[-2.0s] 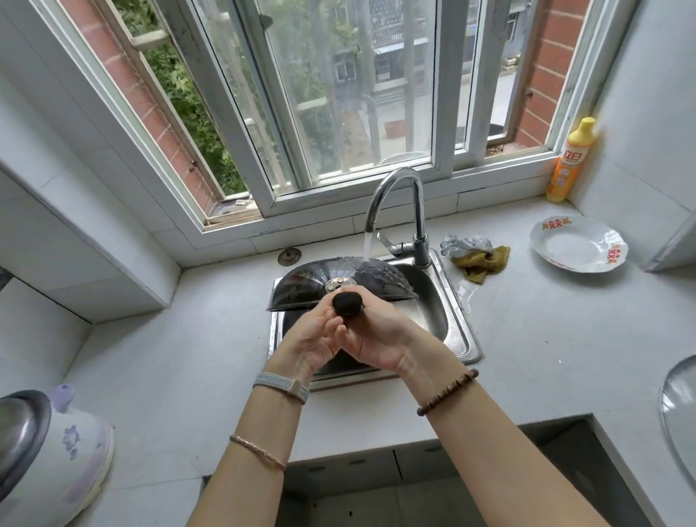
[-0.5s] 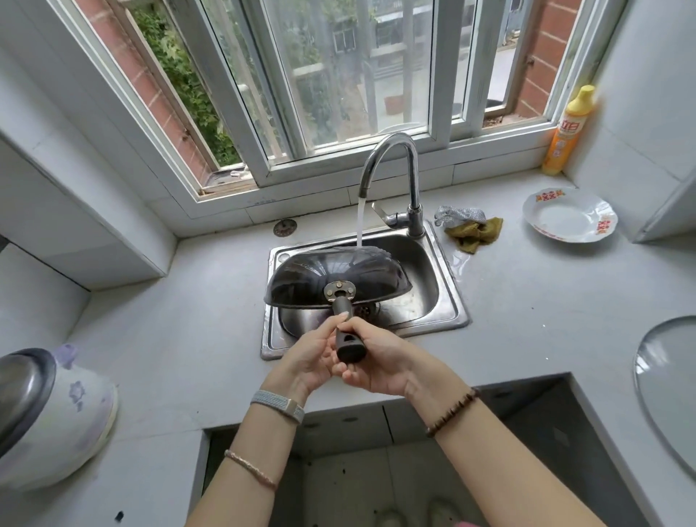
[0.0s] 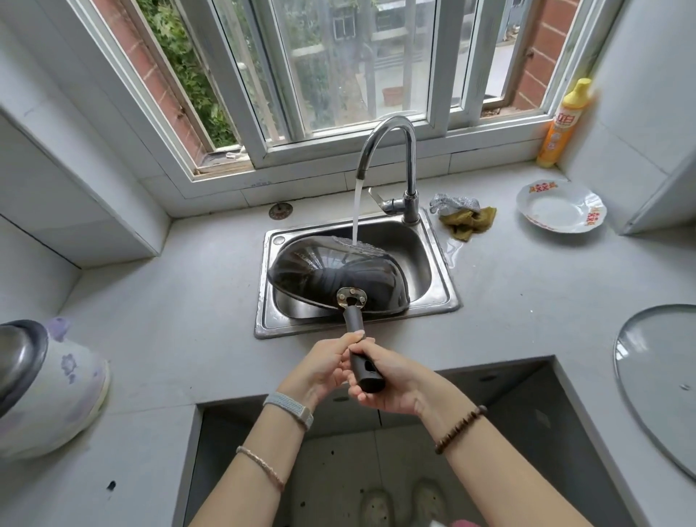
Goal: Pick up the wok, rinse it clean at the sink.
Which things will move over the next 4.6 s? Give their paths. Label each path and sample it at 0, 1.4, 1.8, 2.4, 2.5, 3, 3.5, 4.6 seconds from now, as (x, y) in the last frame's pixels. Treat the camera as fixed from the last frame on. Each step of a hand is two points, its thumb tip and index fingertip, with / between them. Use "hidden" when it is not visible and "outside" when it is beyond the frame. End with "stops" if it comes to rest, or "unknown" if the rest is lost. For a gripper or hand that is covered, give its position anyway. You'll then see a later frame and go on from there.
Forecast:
black wok with long handle: (338, 277) (338, 295) (339, 289) (354, 272) (355, 272) (360, 263) (363, 249) (366, 230)
left hand: (365, 334)/(376, 345) (379, 371)/(386, 380) (391, 373)/(395, 383) (400, 359)/(403, 372) (400, 359)/(404, 371) (409, 352)/(405, 365) (414, 324)/(401, 343) (416, 277)/(412, 291)
right hand: (346, 347)/(345, 364) (359, 395)/(359, 405) (370, 399)/(369, 407) (376, 386)/(379, 390) (376, 385)/(379, 389) (381, 381)/(385, 380) (378, 349)/(380, 348) (400, 292)/(409, 292)

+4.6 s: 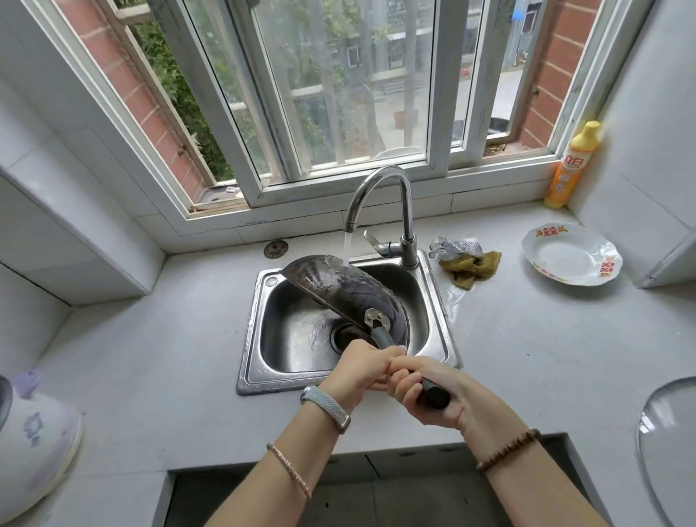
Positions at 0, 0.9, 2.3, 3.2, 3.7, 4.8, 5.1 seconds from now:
black wok with long handle: (348, 296) (365, 280) (327, 333) (301, 320) (293, 298) (311, 289) (313, 313)
left hand: (404, 348)/(398, 367) (438, 325)/(435, 335) (377, 383)/(375, 399) (313, 361)/(335, 367) (310, 325)/(320, 321) (336, 296)/(337, 306) (340, 338)/(332, 356)

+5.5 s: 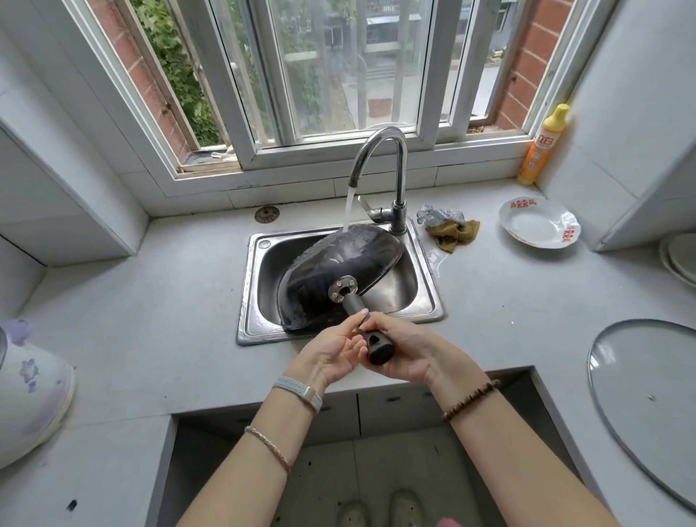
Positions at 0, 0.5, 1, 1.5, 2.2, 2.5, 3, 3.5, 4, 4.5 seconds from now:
black wok with long handle: (339, 274) (344, 307) (341, 324) (341, 332) (340, 330) (338, 324) (338, 314) (354, 291) (351, 300) (330, 303)
left hand: (370, 313)/(375, 322) (374, 378)/(382, 386) (380, 426)/(387, 428) (396, 465)/(390, 456) (390, 449)/(391, 448) (395, 417)/(386, 436) (406, 412)/(398, 426) (427, 392)/(406, 404) (418, 395)/(410, 410) (390, 389)/(384, 406)
right hand: (356, 332)/(352, 331) (348, 409)/(351, 410) (352, 458)/(348, 456) (361, 493)/(362, 492) (362, 474)/(360, 473) (360, 448)/(369, 453) (374, 443)/(386, 443) (393, 423)/(409, 426) (386, 426)/(401, 426) (364, 420)/(367, 411)

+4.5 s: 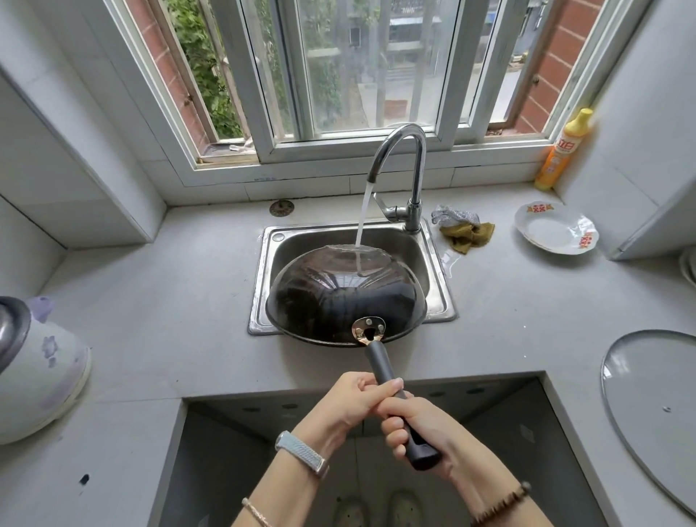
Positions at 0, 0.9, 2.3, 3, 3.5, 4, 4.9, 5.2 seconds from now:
black wok with long handle: (346, 296) (324, 292) (223, 213) (266, 211) (226, 242) (289, 262) (364, 284) (361, 282)
left hand: (401, 384)/(396, 401) (392, 375)/(392, 386) (306, 322)/(307, 334) (317, 305)/(312, 318) (289, 316)/(295, 331) (331, 331)/(326, 351) (393, 352)/(381, 372) (387, 353)/(377, 372)
right hand: (375, 413)/(379, 403) (364, 408)/(367, 395) (268, 364)/(291, 365) unknown

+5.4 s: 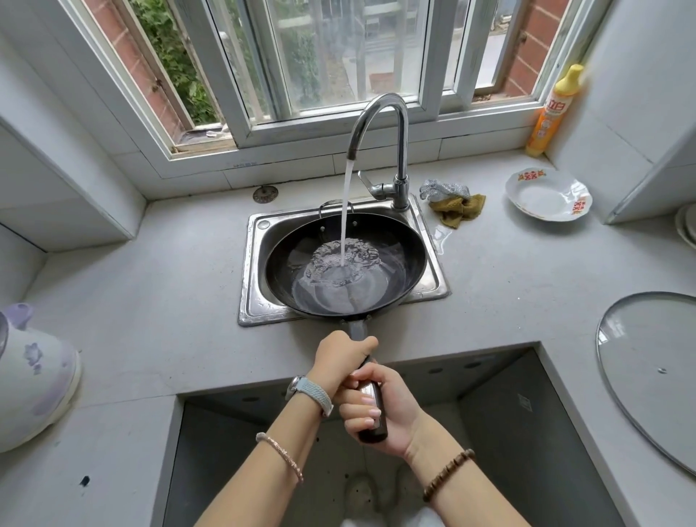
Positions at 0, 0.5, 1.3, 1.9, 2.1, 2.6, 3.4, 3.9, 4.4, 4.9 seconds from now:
black wok with long handle: (346, 265) (343, 273) (345, 267) (346, 267) (346, 265) (345, 267) (336, 252) stops
left hand: (372, 340)/(359, 359) (395, 370)/(376, 390) (381, 345)/(372, 370) (380, 342)/(379, 365) (378, 329)/(379, 354) (384, 355)/(379, 374) (360, 318)/(352, 333) (354, 316)/(356, 332) (331, 325)/(332, 316) (309, 269)/(304, 247)
right hand: (345, 380)/(357, 387) (367, 424)/(365, 420) (349, 393)/(348, 390) (349, 388)/(345, 387) (347, 374)/(341, 376) (354, 407)/(352, 397) (333, 361)/(334, 351) (333, 359)/(330, 350) (353, 322)/(362, 321) (388, 267)/(393, 243)

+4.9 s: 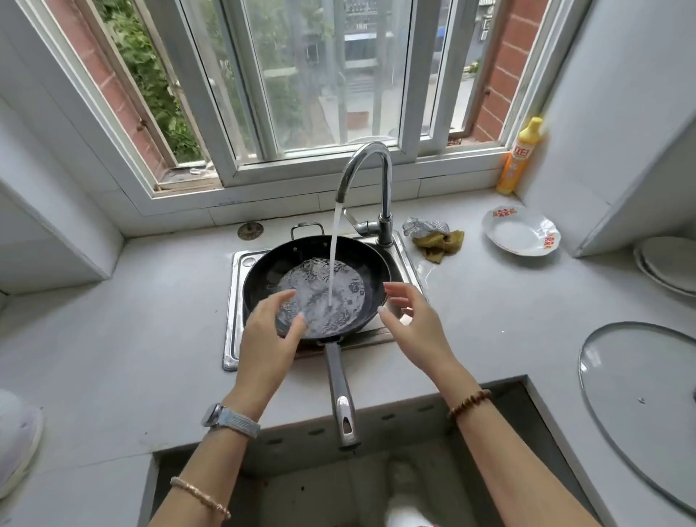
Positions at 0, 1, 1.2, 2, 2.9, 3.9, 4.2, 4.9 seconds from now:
black wok with long handle: (316, 289) (316, 289) (316, 289) (316, 289) (318, 288) (309, 291) (296, 292) (261, 278)
left hand: (303, 314)/(296, 291) (300, 242)/(291, 226) (296, 241)/(287, 227) (298, 263)/(289, 253) (331, 365)/(338, 373) (351, 369)/(352, 376) (344, 369)/(352, 376) (311, 377)/(307, 391)
right hand: (381, 309)/(384, 285) (351, 228)/(338, 209) (356, 226)/(339, 212) (364, 227)/(361, 214) (322, 393)/(319, 392) (344, 392)/(338, 401) (333, 396)/(330, 393) (299, 408)/(300, 403)

